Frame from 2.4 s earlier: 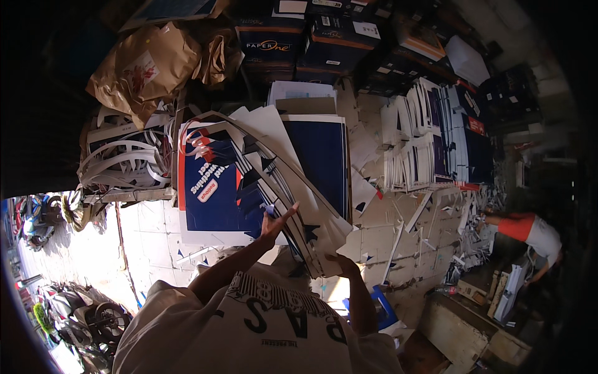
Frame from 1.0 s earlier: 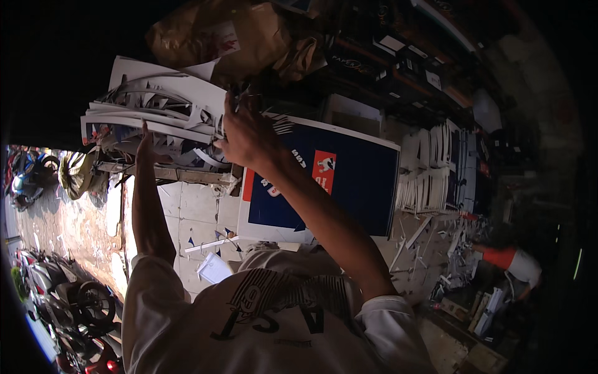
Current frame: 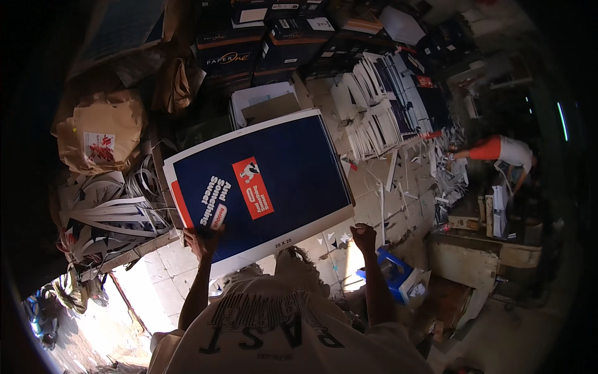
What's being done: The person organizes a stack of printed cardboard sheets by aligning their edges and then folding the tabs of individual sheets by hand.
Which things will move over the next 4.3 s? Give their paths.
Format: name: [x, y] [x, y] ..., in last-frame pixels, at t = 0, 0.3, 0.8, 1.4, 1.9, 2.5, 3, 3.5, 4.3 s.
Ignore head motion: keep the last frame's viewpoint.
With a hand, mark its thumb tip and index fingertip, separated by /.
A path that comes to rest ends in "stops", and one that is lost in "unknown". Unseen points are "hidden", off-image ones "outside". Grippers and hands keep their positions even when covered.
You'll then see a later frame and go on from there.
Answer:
stack of navy printed cardboard sheets: [259, 189] [258, 189] [256, 188] [259, 183] [264, 185] [255, 176] [277, 176] [275, 159] [267, 174]
left hand: [222, 229]/[182, 228] [215, 221]/[177, 221] [213, 222]/[178, 217] [201, 209]/[170, 213] [169, 197]/[171, 189] [134, 231]/[134, 235] [131, 225]/[128, 200] [150, 208]/[133, 181] [165, 207]/[148, 191]
right hand: [349, 228]/[355, 225] [333, 202]/[345, 195] [334, 190]/[350, 189] [333, 164]/[338, 161] [344, 175]/[351, 154] [342, 155]/[347, 163] [390, 157]/[393, 122] [402, 152]/[404, 110] [292, 197]/[304, 164]

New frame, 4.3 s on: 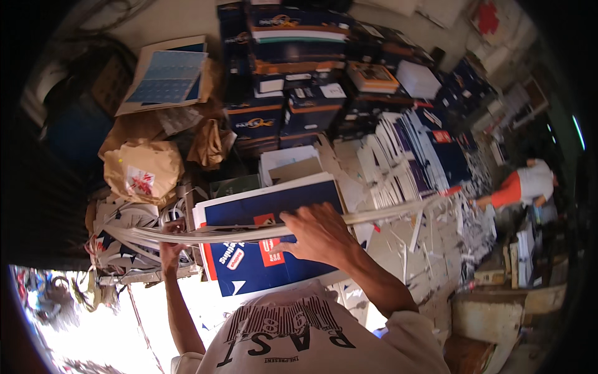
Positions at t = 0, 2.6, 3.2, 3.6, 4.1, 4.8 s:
left hand: [187, 241]/[175, 226] [222, 228]/[202, 238] [217, 231]/[206, 241] stops
right hand: [278, 247]/[292, 222] [239, 193]/[246, 181] [237, 103]/[235, 80] [237, 99]/[233, 73] [236, 100]/[230, 75] [245, 102]/[237, 77]

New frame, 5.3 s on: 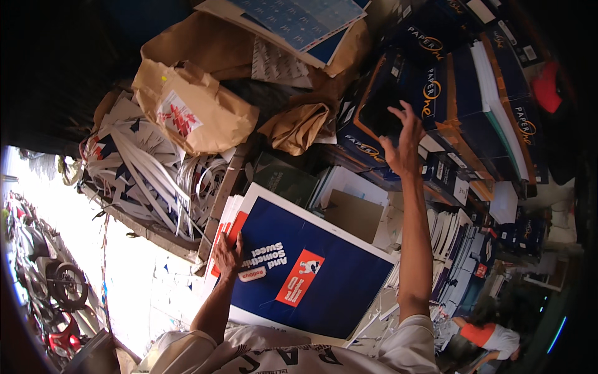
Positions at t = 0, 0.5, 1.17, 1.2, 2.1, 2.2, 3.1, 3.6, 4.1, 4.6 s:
stack of navy printed cardboard sheets: [303, 274] [294, 278] [284, 291] [283, 292] [268, 304] [270, 308] outside [308, 367] outside outside
left hand: [239, 236]/[221, 233] [227, 239]/[226, 250] [252, 238]/[244, 228] [252, 240]/[245, 228] [246, 251]/[250, 249] [250, 255]/[250, 249] outside/[109, 318] [170, 323]/[140, 266] [156, 365]/[115, 310] outside
right hand: [384, 139]/[400, 104] [276, 198]/[284, 204] [264, 219]/[274, 224] [263, 219]/[275, 224] [252, 305]/[270, 295] [257, 310]/[275, 298] [502, 365]/[510, 335] [416, 371]/[444, 349] outside/[444, 367] outside

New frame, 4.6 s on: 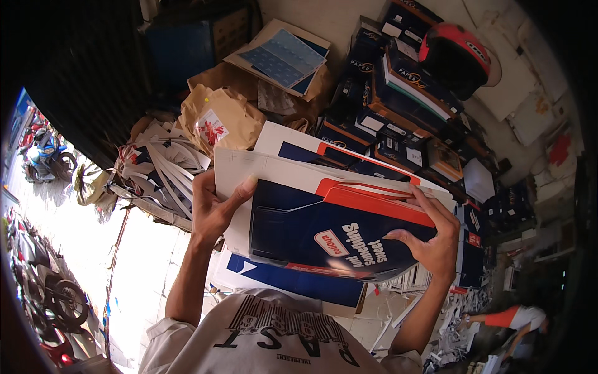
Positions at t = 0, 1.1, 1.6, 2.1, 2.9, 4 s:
stack of navy printed cardboard sheets: [327, 224] [327, 219] [293, 222] [300, 215] [301, 253] [301, 249]
left hand: [256, 183]/[247, 177] [332, 133]/[300, 139] [176, 114]/[181, 94] [226, 207]/[220, 189] [357, 268]/[357, 254] [347, 227]/[321, 214]
right hand: [390, 235]/[413, 183] [345, 211]/[392, 210] [330, 236]/[382, 231] [355, 264]/[394, 256] [372, 271]/[380, 264] [342, 283]/[361, 283]

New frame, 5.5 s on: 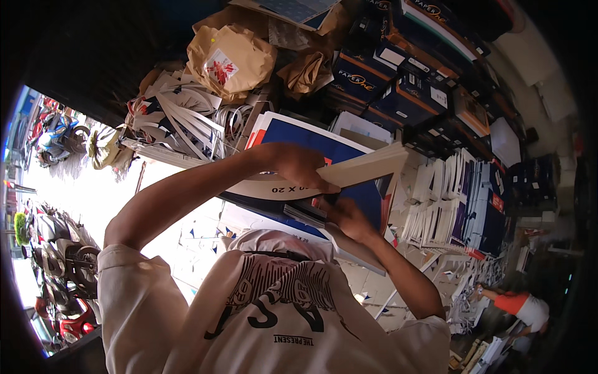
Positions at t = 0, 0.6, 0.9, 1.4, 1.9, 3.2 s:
stack of navy printed cardboard sheets: [299, 192] [303, 173] [296, 167] [282, 175] [280, 178] [266, 220]
left hand: [336, 192]/[312, 180] [319, 167]/[304, 153] [317, 159]/[299, 144] [306, 159]/[284, 142] [299, 154]/[272, 141] [198, 219]/[209, 188]
right hand: [324, 201]/[319, 203] [307, 198]/[331, 173] [305, 180]/[323, 178] [293, 188]/[317, 177] [294, 192]/[312, 192] [344, 257]/[353, 228]

